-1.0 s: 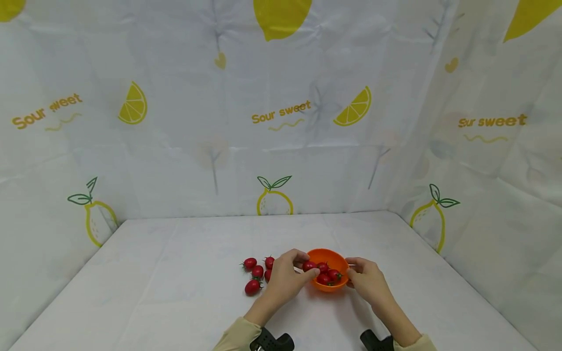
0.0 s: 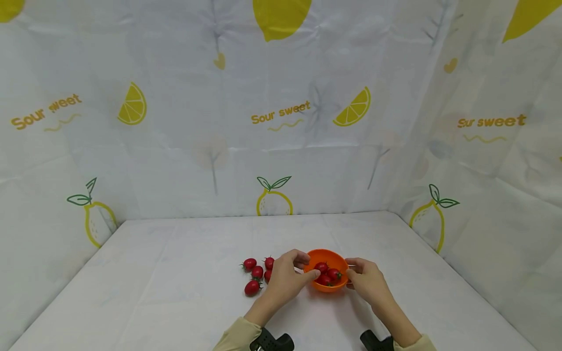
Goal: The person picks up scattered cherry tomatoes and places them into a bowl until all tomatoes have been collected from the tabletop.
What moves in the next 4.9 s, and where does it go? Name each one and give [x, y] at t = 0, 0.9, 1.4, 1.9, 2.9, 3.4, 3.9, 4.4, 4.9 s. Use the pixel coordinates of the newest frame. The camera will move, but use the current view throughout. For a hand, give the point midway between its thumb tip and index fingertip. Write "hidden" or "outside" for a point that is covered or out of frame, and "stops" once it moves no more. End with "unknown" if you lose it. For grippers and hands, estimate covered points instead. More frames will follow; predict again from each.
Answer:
left hand: [322, 267] [286, 266] [256, 273] [253, 278] [259, 283] [259, 286] [260, 286] [259, 284] [258, 280]

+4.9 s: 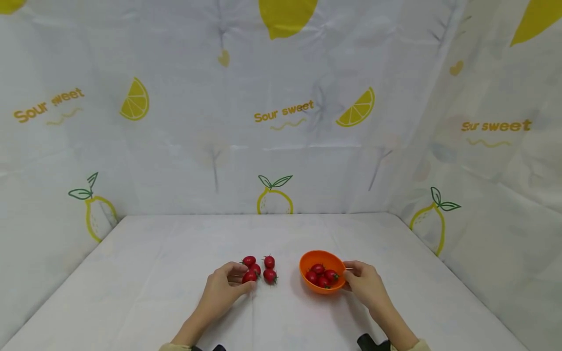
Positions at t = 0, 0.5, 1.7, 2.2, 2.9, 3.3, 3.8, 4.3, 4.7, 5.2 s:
red cherry tomato: [249, 277] [257, 269] [304, 265] [307, 269] stops
left hand: [258, 279] [265, 271] [311, 265] [311, 266] [259, 250] [252, 255] [255, 259] stops

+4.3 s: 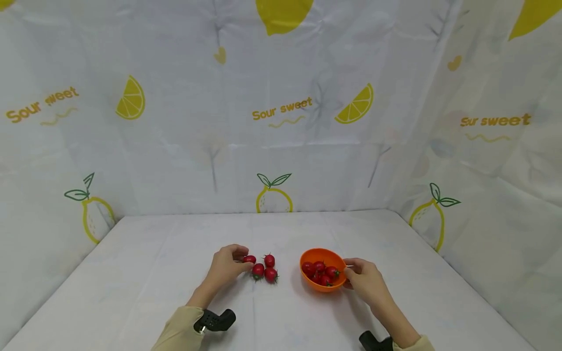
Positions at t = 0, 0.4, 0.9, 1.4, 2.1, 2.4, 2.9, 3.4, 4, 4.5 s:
red cherry tomato: [249, 259] [249, 259] [248, 258] [252, 252] [274, 248] [282, 248] [299, 249] [309, 250] stops
left hand: [256, 259] [257, 262] [256, 260] [259, 253] [282, 249] [292, 249] [307, 251] [319, 252] stops

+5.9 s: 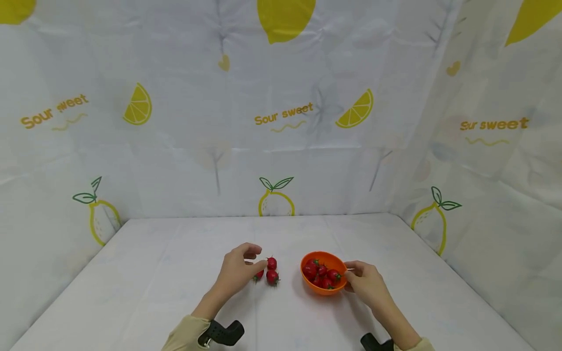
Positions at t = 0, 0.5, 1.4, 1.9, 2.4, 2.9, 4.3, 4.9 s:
left hand: [270, 259] [261, 267] [261, 271] [264, 273] [265, 274] [267, 275] [269, 279] [267, 273]

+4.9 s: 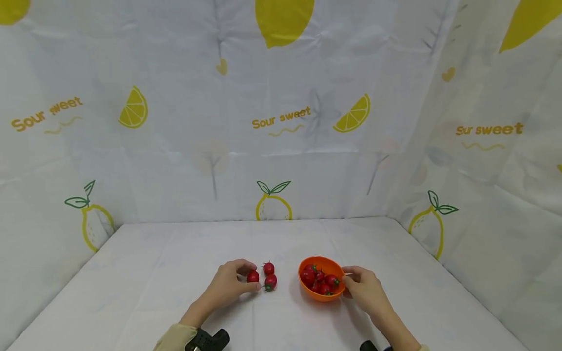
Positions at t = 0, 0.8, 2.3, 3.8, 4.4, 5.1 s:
red cherry tomato: [253, 278] [259, 267] [307, 273] stops
left hand: [265, 279] [272, 267] [280, 252] [280, 281] stops

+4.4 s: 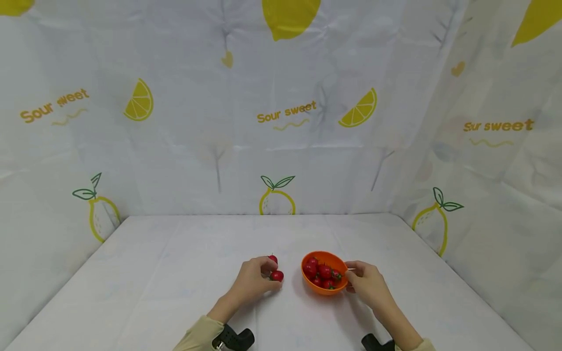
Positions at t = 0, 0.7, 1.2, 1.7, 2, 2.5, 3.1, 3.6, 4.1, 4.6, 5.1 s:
red cherry tomato: [277, 276] [277, 276] [277, 269] [288, 257] [305, 258] [310, 268] hidden hidden hidden hidden hidden
left hand: [286, 278] [285, 278] [285, 271] [298, 260] [315, 260] [329, 269] [287, 244] [283, 252] [282, 256] [280, 260] [279, 263]

